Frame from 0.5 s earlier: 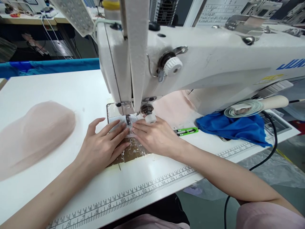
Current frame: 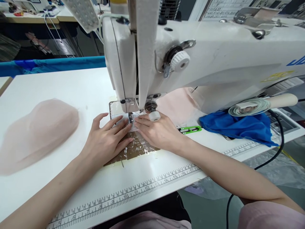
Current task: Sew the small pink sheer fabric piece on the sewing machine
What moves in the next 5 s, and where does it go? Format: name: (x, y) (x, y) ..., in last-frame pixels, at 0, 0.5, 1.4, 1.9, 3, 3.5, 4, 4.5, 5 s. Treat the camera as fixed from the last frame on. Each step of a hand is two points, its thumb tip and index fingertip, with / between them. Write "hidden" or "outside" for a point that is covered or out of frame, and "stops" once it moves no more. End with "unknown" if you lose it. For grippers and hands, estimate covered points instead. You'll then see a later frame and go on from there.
left hand: (130, 135)/(132, 125) (133, 138)/(135, 127) (128, 138)/(127, 124) (131, 134)/(134, 127) (135, 140)/(133, 126) (127, 140)/(131, 134) (134, 121)/(131, 121) (130, 137)/(134, 133) (129, 140)/(135, 132)
right hand: (141, 127)/(135, 124) (139, 123)/(139, 122) (145, 132)/(138, 133) (143, 133)/(139, 138) (146, 128)/(137, 126) (141, 128)/(136, 132) (134, 119)/(138, 121) (140, 131)/(140, 137) (142, 131)/(138, 137)

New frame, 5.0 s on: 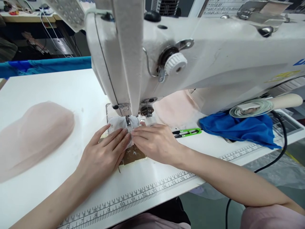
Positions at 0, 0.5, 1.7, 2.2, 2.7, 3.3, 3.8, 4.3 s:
small pink sheer fabric piece: (120, 128) (120, 128) (119, 128) (118, 126) (116, 124) (110, 127) (3, 219) outside
left hand: (125, 145)/(132, 136) (126, 143)/(133, 135) (124, 145)/(132, 137) (126, 144)/(129, 134) (126, 140)/(128, 129) (105, 137)/(106, 142) outside/(29, 152) unknown
right hand: (139, 135)/(135, 141) (139, 134)/(136, 139) (138, 135)/(134, 135) (136, 131)/(133, 130) (135, 130)/(135, 129) (131, 141)/(122, 134) (33, 191)/(44, 195) (20, 121)/(12, 126)

